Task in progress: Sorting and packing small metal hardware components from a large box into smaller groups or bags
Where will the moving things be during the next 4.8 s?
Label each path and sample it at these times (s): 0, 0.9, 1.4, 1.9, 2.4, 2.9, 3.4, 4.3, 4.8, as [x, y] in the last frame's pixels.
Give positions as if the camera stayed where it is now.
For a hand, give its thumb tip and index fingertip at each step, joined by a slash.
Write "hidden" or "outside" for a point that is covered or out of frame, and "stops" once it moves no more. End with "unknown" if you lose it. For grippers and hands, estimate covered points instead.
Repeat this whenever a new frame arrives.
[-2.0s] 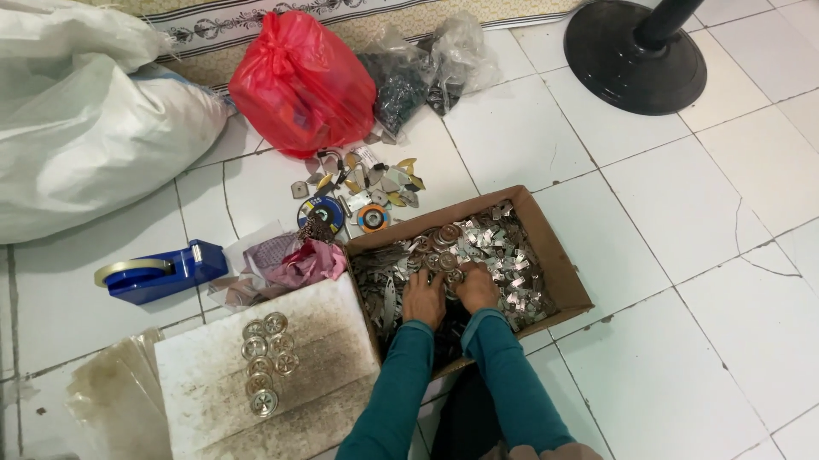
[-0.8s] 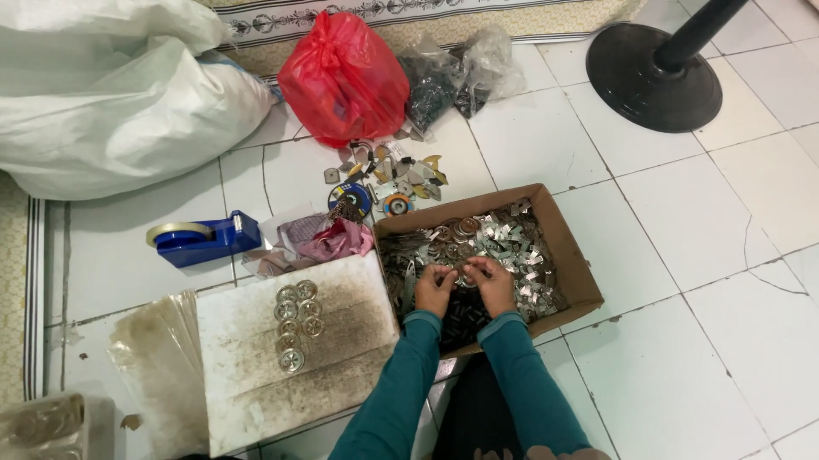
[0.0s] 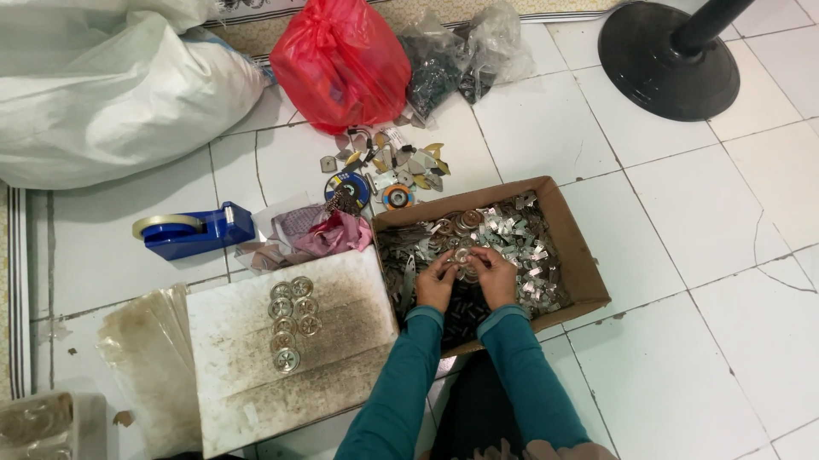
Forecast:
round metal ring: [462, 258] [461, 251] [462, 252] [450, 259] [314, 345] [310, 341] stops
left hand: [455, 266]/[451, 250] [463, 276]/[451, 248] [450, 262]/[446, 247] [447, 255]/[446, 258] [316, 342]/[310, 347] [312, 338]/[299, 338] [312, 335]/[298, 331] [443, 265]/[441, 259] [444, 267]/[444, 259]
right hand: [466, 259]/[469, 250] [462, 260]/[468, 241] [457, 260]/[469, 240] [450, 265]/[459, 243] [324, 346]/[319, 324] [321, 343]/[320, 319] [323, 341]/[324, 317] [462, 264]/[462, 255] [458, 267]/[460, 260]

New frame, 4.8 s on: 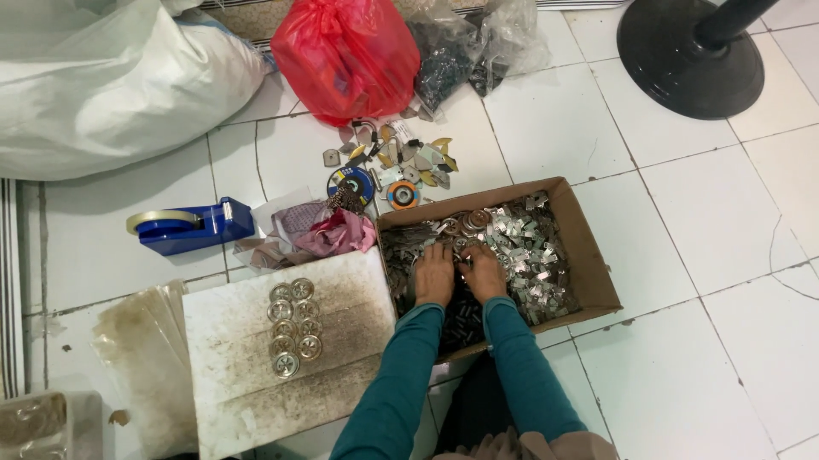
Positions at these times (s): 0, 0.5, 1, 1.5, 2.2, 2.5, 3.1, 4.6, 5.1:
clear plastic bag: hidden hidden hidden hidden hidden hidden [156, 349] [164, 395] [217, 421]
round metal ring: hidden [460, 251] [387, 289] [316, 354] [314, 351] [287, 358] stops
spoked metal disc: [285, 364] [285, 364] [285, 364] [294, 362] [305, 360] [311, 358] stops
left hand: [446, 265]/[447, 257] [451, 257]/[455, 250] [381, 300]/[384, 289] [311, 360]/[306, 350] [313, 355]/[310, 350] [280, 370]/[280, 359] [166, 412]/[166, 408] [150, 409]/[163, 407] [187, 423]/[202, 424]
right hand: [461, 265]/[464, 258] [463, 254]/[465, 249] [396, 288]/[397, 279] [319, 347]/[323, 341] [316, 347]/[328, 338] [314, 349]/[325, 345] [199, 411]/[187, 406] [191, 440]/[183, 430] [230, 454]/[218, 452]

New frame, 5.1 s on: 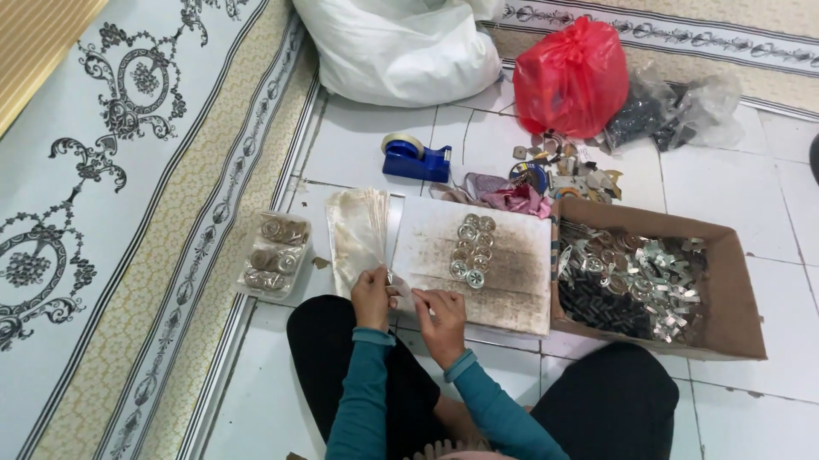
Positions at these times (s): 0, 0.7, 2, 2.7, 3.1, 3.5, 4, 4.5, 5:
clear plastic bag: [394, 284] [435, 300] [484, 291] [439, 330] [433, 326] [427, 353] [441, 307] [441, 295] [450, 306]
round metal ring: [480, 264] [480, 264] [480, 264] [480, 264] [480, 264] [479, 263] [479, 260] [478, 258] [470, 293]
round metal ring: [461, 257] [461, 257] [461, 257] [461, 257] [461, 257] [461, 257] [468, 257] [476, 256] [466, 290]
left hand: [385, 270]/[390, 277] [451, 308]/[434, 261] [446, 310]/[441, 311] [444, 324]/[434, 292] [426, 330]/[422, 297] [411, 326]/[430, 322] [428, 284]/[430, 276] [426, 282]/[439, 304] [440, 285]/[461, 271]
right hand: [415, 297]/[411, 290] [465, 293]/[467, 302] [561, 271]/[577, 262] [444, 335]/[457, 338] [462, 319]/[470, 322] [465, 265]/[466, 253] [451, 268]/[457, 252] [481, 261]/[488, 254] [460, 297]/[469, 287]

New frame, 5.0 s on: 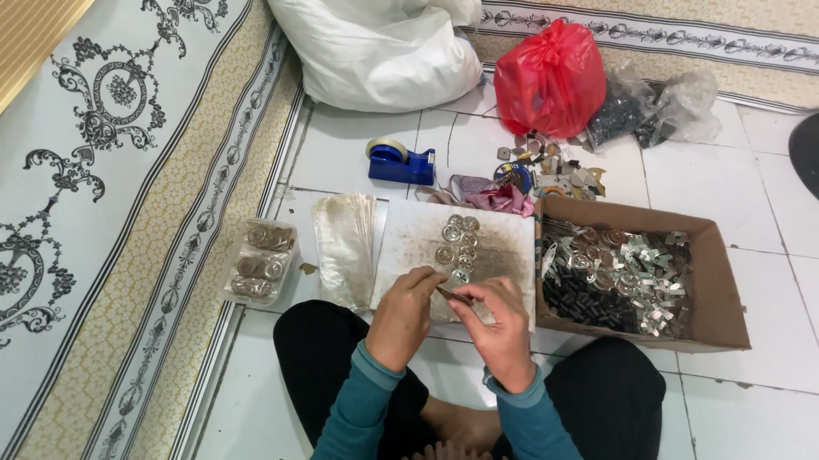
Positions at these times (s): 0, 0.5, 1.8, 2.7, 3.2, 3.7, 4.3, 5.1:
clear plastic bag: [439, 310] [421, 290] [429, 275] [442, 274] [448, 284] [440, 246] [456, 239] [458, 256]
round metal ring: [444, 256] [444, 256] [444, 256] [460, 267] hidden hidden hidden hidden
spoked metal disc: [459, 275] [459, 275] [461, 272] [469, 266] [447, 255] hidden hidden hidden
round metal ring: [454, 245] [454, 245] [454, 245] [454, 245] [454, 245] [454, 245] [468, 230] [484, 213]
round metal ring: [467, 254] [467, 254] [467, 254] [467, 254] [467, 254] [467, 254] [476, 236] [486, 214]
left hand: [427, 290]/[448, 275] [399, 291]/[422, 261] [404, 270]/[423, 242] [415, 256]/[434, 233] [443, 253]/[459, 237] [416, 225]/[435, 205] [436, 235]/[458, 213] [441, 239]/[461, 220]
right hand: [446, 301]/[453, 291] [499, 263]/[503, 255] [471, 268]/[470, 256] [460, 269]/[465, 258] [457, 262]/[457, 242] [493, 228]/[493, 216] [466, 256]/[475, 245] [487, 221]/[499, 211]

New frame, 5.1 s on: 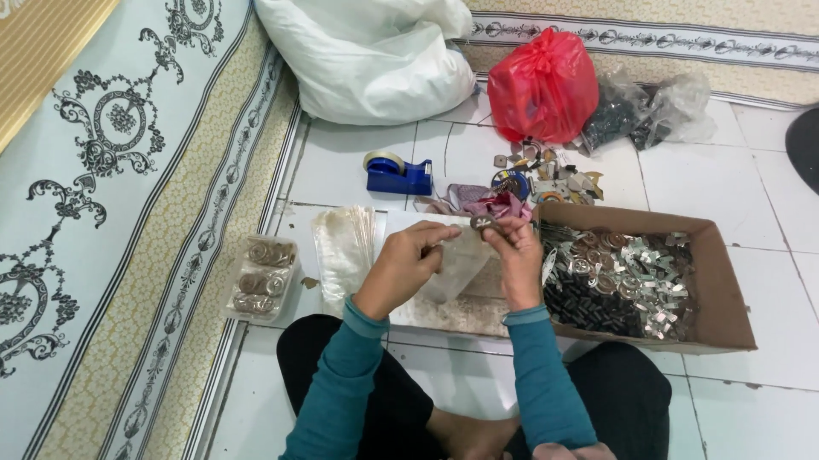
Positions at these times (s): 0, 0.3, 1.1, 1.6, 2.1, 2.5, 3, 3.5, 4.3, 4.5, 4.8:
clear plastic bag: [457, 266] [444, 274] [429, 261] [417, 254] [419, 263] [418, 265] [423, 270] [424, 254] [444, 240] [424, 253] [447, 247]
round metal ring: [481, 222] [460, 237] hidden hidden hidden hidden hidden hidden hidden hidden hidden
round metal ring: [484, 222] [470, 239] hidden hidden hidden hidden hidden hidden hidden hidden hidden
round metal ring: hidden hidden hidden [454, 243] [457, 236] [461, 237] [425, 238] hidden hidden hidden hidden
round metal ring: hidden hidden hidden [463, 247] [459, 238] [463, 239] [427, 239] hidden hidden hidden hidden
left hand: [439, 249]/[459, 230] [436, 243]/[450, 227] [415, 231]/[429, 212] [391, 237]/[405, 215] [399, 242]/[415, 223] [398, 246]/[412, 226] [419, 235]/[431, 214] [402, 239]/[414, 217] [420, 239]/[433, 212] [405, 238]/[420, 220] [423, 241]/[443, 219]
right hand: [486, 229]/[497, 219] [458, 244]/[473, 225] [434, 228]/[434, 212] [442, 260]/[451, 251] [451, 243]/[460, 238] [455, 250]/[458, 241] [428, 242]/[439, 218] [518, 211]/[517, 205] [462, 230]/[467, 229] [455, 238]/[461, 226] [455, 241]/[464, 228]

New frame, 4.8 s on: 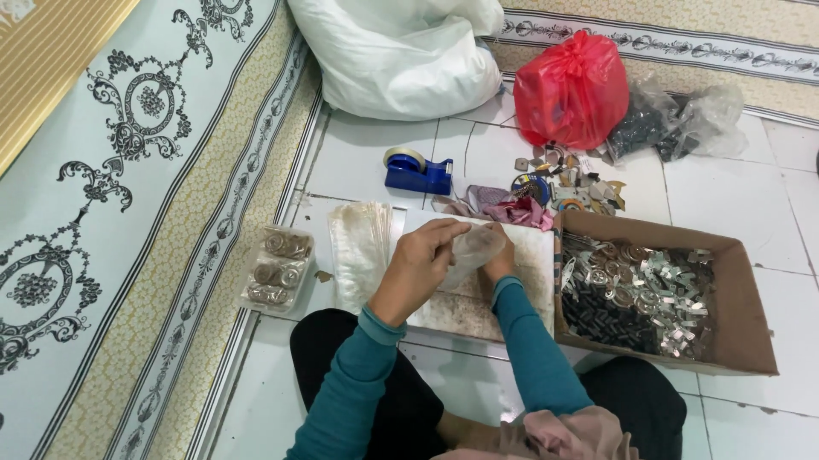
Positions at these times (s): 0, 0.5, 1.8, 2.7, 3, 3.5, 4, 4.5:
clear plastic bag: [471, 253] [459, 268] [475, 263] [469, 302] [472, 299] [475, 301] [477, 297] [480, 315]
left hand: [447, 245]/[469, 223] [445, 245]/[461, 228] [458, 306]/[475, 295] [445, 279]/[451, 271] [462, 271]/[458, 241] [460, 285]/[463, 263] [459, 263]/[441, 253] [469, 299]/[468, 276]
right hand: [471, 243]/[482, 231] [472, 239]/[486, 218] [492, 321]/[490, 313] [476, 272]/[481, 253] [484, 281]/[504, 261] [483, 269]/[501, 251] [491, 284]/[504, 257] [496, 313]/[496, 279]

